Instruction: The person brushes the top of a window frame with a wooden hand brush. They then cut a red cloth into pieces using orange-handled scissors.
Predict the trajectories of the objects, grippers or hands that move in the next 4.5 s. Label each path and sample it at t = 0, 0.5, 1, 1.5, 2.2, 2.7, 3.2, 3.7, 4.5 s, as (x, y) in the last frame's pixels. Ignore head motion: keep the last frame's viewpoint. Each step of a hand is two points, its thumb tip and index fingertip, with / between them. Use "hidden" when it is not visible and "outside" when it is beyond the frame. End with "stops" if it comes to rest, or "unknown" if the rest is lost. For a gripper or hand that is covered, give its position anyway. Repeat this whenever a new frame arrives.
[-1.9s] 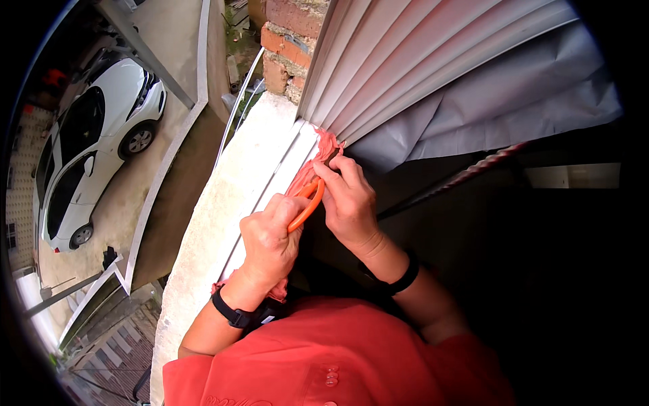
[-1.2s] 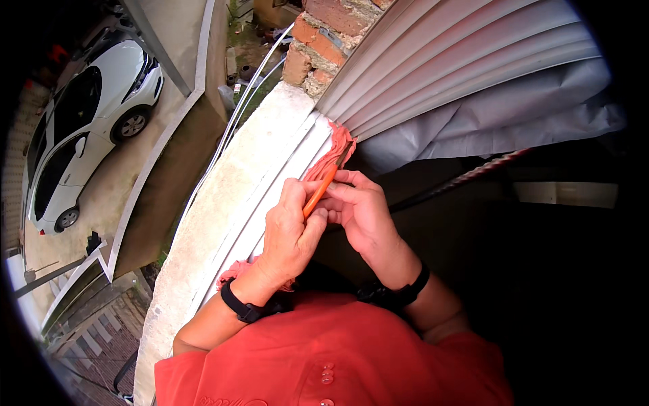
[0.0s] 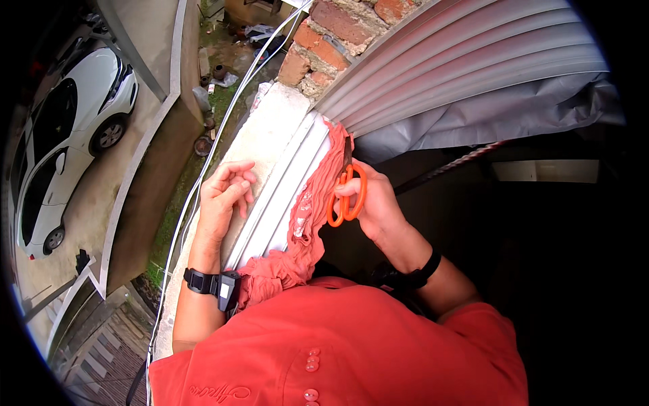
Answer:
orange-handled scissors: (347, 178) (367, 194) (360, 171) (374, 182) (365, 178) (380, 196) (369, 176) (384, 172) (392, 186)
red cloth: (305, 228) (306, 223) (310, 224) (309, 226) (308, 226) (309, 207) (272, 189) (304, 203) (306, 182)
left hand: (249, 185)/(254, 166) (250, 184)/(255, 166) (251, 185)/(256, 167) (252, 185)/(257, 168) (263, 193)/(260, 179) (289, 262)/(296, 247) (266, 244)/(275, 231) (293, 252)/(331, 214) (289, 238)/(322, 229)
right hand: (340, 185)/(337, 163) (362, 214)/(362, 176) (359, 187)/(360, 157) (383, 192)/(379, 164) (371, 191)/(367, 164) (382, 210)/(381, 183) (378, 188)/(374, 164) (390, 190)/(390, 163) (396, 203)/(399, 173)

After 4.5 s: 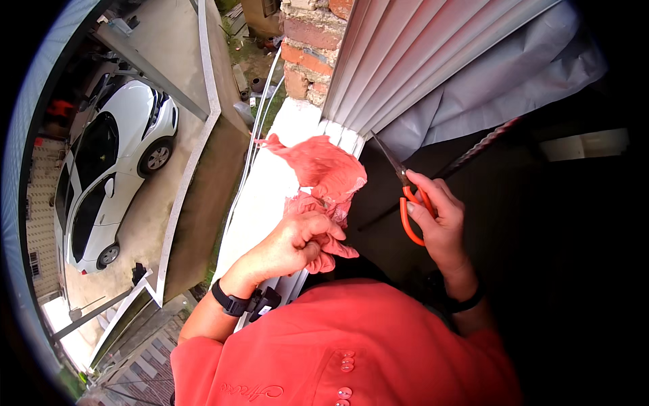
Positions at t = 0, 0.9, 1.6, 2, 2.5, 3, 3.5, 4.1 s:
orange-handled scissors: (408, 188) (367, 153) (360, 148) (357, 162) (327, 175) (394, 201) (400, 207) (429, 212)
red cloth: (319, 193) (302, 212) (315, 204) (309, 205) (300, 210) (314, 186) (302, 200) (299, 197)
left hand: (307, 247)/(338, 237) (290, 230)/(289, 203) (307, 249)/(322, 238) (294, 250)/(309, 242) (277, 231)/(276, 194) (318, 210)/(303, 172) (308, 155)/(299, 140) (304, 151)/(313, 141)
right hand: (415, 205)/(413, 174) (359, 172)/(357, 152) (356, 164)/(354, 145) (364, 168)/(360, 149) (343, 191)/(331, 175) (405, 211)/(398, 192) (411, 216)/(405, 201) (436, 224)/(433, 208)

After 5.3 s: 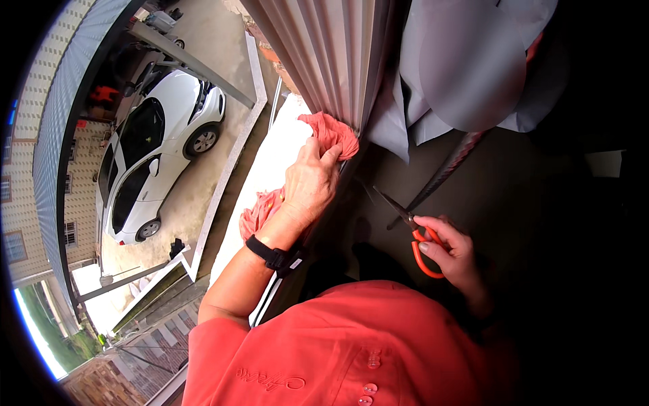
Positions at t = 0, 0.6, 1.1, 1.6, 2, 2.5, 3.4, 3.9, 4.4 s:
orange-handled scissors: (416, 228) (373, 163) (394, 240) (427, 284) (484, 288) (484, 282) (494, 297) (471, 261) (457, 269)
red cloth: (322, 140) (330, 149) (279, 189) (192, 212) (160, 210) (242, 269) (243, 263) (271, 247) (294, 202)
left hand: (335, 165)/(340, 150) (338, 194)/(336, 162) (246, 172)/(255, 160) (142, 193)/(147, 184) (113, 193)/(116, 181) (215, 308)/(208, 296) (221, 299)/(225, 298) (249, 278)/(247, 281) (280, 226)/(270, 224)
right hand: (425, 243)/(419, 221) (373, 178)/(370, 156) (405, 257)/(399, 230) (435, 297)/(434, 275) (485, 299)/(491, 279) (484, 292)/(486, 276) (492, 305)/(497, 292) (471, 272)/(471, 254) (457, 281)/(460, 263)

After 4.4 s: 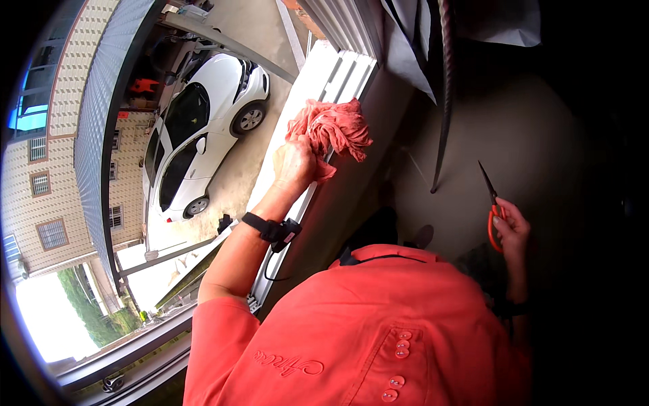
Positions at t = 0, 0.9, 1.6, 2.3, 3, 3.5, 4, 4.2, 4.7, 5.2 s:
orange-handled scissors: (495, 206) (485, 223) (504, 215) (486, 292) (449, 319) (473, 331) (484, 320) (480, 326) (481, 333) (501, 335)
red cloth: (329, 130) (353, 72) (216, 91) (255, 103) (405, 118) (445, 184) (474, 173) (481, 167) (519, 140) (543, 200)
left hand: (315, 153)/(306, 151) (328, 54)/(330, 49) (197, 103)/(203, 90) (220, 59)/(237, 58) (391, 95)/(399, 95) (454, 161)/(452, 159) (481, 173)/(476, 171) (490, 176)/(485, 175) (518, 131)/(509, 131) (550, 191)/(547, 188)
right hand: (496, 220)/(497, 199) (484, 239)/(488, 221) (502, 229)/(506, 210) (488, 286)/(488, 280) (442, 318)/(447, 318) (475, 329)/(473, 329) (481, 318)/(482, 320) (476, 323)/(481, 324) (478, 331)/(482, 333) (507, 344)/(505, 336)

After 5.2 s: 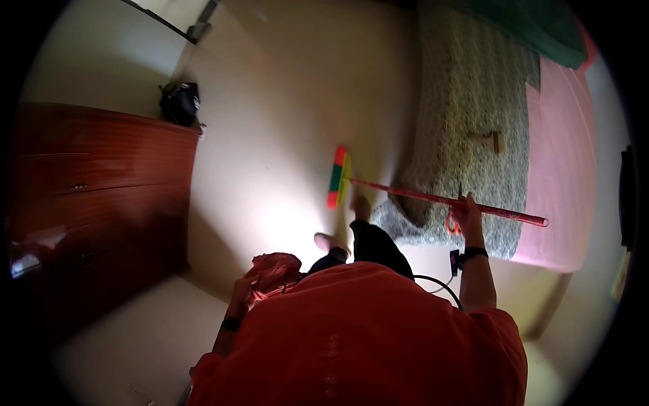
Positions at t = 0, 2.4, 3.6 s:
red cloth: (272, 274) (223, 108) (197, 27)
left hand: (257, 277)/(259, 269) (230, 97)/(231, 99) (194, 27)/(195, 29)
right hand: (469, 193)/(459, 194) outside outside

